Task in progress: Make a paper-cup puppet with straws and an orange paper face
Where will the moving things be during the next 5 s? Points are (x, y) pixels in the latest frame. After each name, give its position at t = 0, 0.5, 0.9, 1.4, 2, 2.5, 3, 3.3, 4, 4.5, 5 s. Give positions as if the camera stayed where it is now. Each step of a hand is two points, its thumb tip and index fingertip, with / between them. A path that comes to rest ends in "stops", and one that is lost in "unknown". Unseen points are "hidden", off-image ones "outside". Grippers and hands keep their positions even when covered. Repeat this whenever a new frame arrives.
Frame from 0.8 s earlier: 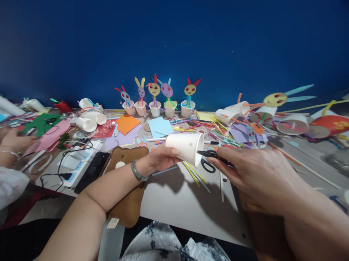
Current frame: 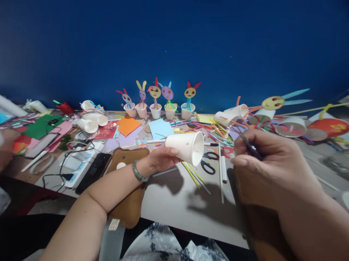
white paper cup: (185, 148) (191, 150) (196, 164) (191, 153) (193, 157) (192, 159) (191, 160) (191, 161) (192, 165) (193, 161) (192, 158)
small black snips: (248, 144) (217, 144) (208, 149) (223, 138) (215, 153) (210, 156) (206, 157) (204, 159) (205, 161) (207, 159) (207, 156)
left hand: (179, 152)/(188, 133) (189, 163)/(193, 142) (196, 177)/(197, 156) (193, 165)/(192, 140) (198, 176)/(195, 150) (199, 173)/(196, 153) (200, 177)/(195, 155) (200, 178)/(193, 157) (199, 182)/(194, 158) (197, 178)/(193, 154) (194, 176)/(192, 152)
right hand: (224, 147)/(239, 156) (208, 147)/(217, 155) (203, 153)/(211, 158) (209, 139)/(216, 143) (210, 154)/(221, 159) (213, 159)/(222, 161) (215, 160)/(220, 165) (216, 162)/(219, 167) (217, 166)/(220, 171) (219, 163)/(221, 170) (218, 159)/(222, 166)

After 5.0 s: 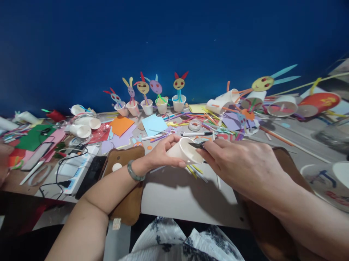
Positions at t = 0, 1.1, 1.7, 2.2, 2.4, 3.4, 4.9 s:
left hand: (187, 168)/(184, 144) (186, 164)/(182, 139) (185, 165)/(185, 143) (189, 164)/(185, 142) (190, 164)/(184, 142) (185, 163)/(186, 142) (182, 161)/(187, 141)
right hand: (209, 148)/(214, 154) (208, 146)/(215, 155) (204, 148)/(214, 153) (204, 147)/(216, 154) (205, 147)/(216, 154) (206, 149)/(216, 156) (201, 148)/(216, 156)

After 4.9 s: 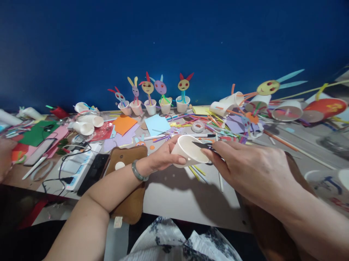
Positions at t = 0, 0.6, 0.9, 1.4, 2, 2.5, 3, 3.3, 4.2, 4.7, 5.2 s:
white paper cup: (189, 151) (188, 147) (186, 146) (190, 149) (184, 145) (177, 138) (181, 140) (183, 140) (171, 131) stops
small black snips: (206, 146) (228, 128) (208, 133) (202, 134) (206, 126) (197, 138) (200, 141) (202, 143) (190, 139) stops
left hand: (187, 162)/(191, 142) (185, 157)/(190, 139) (185, 156)/(187, 136) (185, 156)/(197, 144) (193, 158)/(187, 136) (187, 148)/(177, 130) (182, 146)/(183, 131) (184, 151)/(180, 130) (183, 139)/(170, 123) (182, 140)/(167, 122) (180, 140)/(169, 121)
right hand: (207, 149)/(221, 158) (206, 132)/(224, 137) (196, 136)/(198, 137) (191, 136)/(194, 139) (193, 127)/(200, 129) (186, 141)/(193, 138) (191, 143)/(189, 141) (195, 147)/(193, 142) (188, 141)/(190, 141) stops

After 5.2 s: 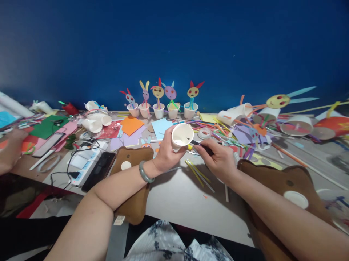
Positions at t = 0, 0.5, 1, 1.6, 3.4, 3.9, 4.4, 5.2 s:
white paper cup: (182, 137) (176, 136) (186, 143) (184, 142) (173, 136) (174, 136) (174, 136) (181, 125)
small black snips: (202, 146) (206, 137) (208, 139) (202, 141) (204, 147) stops
left hand: (189, 146)/(179, 126) (187, 138)/(178, 129) (195, 157)/(185, 131) (193, 152)/(183, 131) (184, 145)/(174, 131) (185, 146)/(175, 132) (187, 145)/(176, 129) (198, 135)/(183, 118)
right hand: (195, 146)/(198, 149) (201, 139)/(205, 139) (198, 138)/(203, 141) (203, 143)/(200, 143) unknown

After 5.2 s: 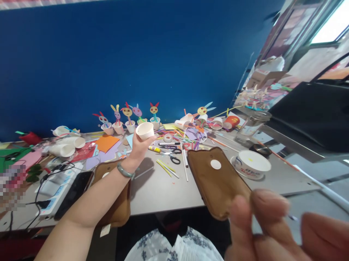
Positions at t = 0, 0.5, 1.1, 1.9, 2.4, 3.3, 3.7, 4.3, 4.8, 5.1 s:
white paper cup: (145, 132) (143, 142) (141, 140) (151, 144) (160, 151) (160, 152) (160, 151) (161, 152) (161, 153) (159, 151)
bunch of yellow, green and blue straws: (167, 168) (167, 168) (167, 168) (172, 138) (177, 135) (173, 150) (172, 150) (170, 152) stops
left hand: (156, 137)/(146, 127) (152, 144)/(144, 138) (150, 143)/(143, 136) (158, 151)/(151, 139) (165, 159)/(159, 145) (168, 162)/(164, 148) (168, 163)/(164, 148) (168, 162)/(160, 144) stops

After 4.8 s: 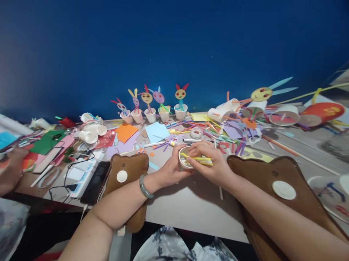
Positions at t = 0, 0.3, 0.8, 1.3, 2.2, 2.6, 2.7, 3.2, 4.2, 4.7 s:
bunch of yellow, green and blue straws: (199, 159) (199, 156) (200, 152) (200, 151) (199, 151) (200, 151) (201, 151) (200, 153) (201, 153) (201, 156)
left hand: (196, 173)/(187, 146) (196, 168)/(185, 145) (191, 165)/(188, 149) (185, 154)/(181, 154) (185, 159)/(181, 155) (184, 158)/(180, 154) (186, 157)/(181, 154) (183, 159)/(181, 157) stops
right hand: (188, 156)/(192, 159) (189, 154)/(188, 154) (189, 151)/(188, 152) (188, 151)/(189, 153) (187, 152)/(189, 154) (187, 152)/(190, 154) (187, 152)/(190, 154) (186, 154)/(189, 156) (188, 155)/(189, 156) (188, 157)/(189, 160)

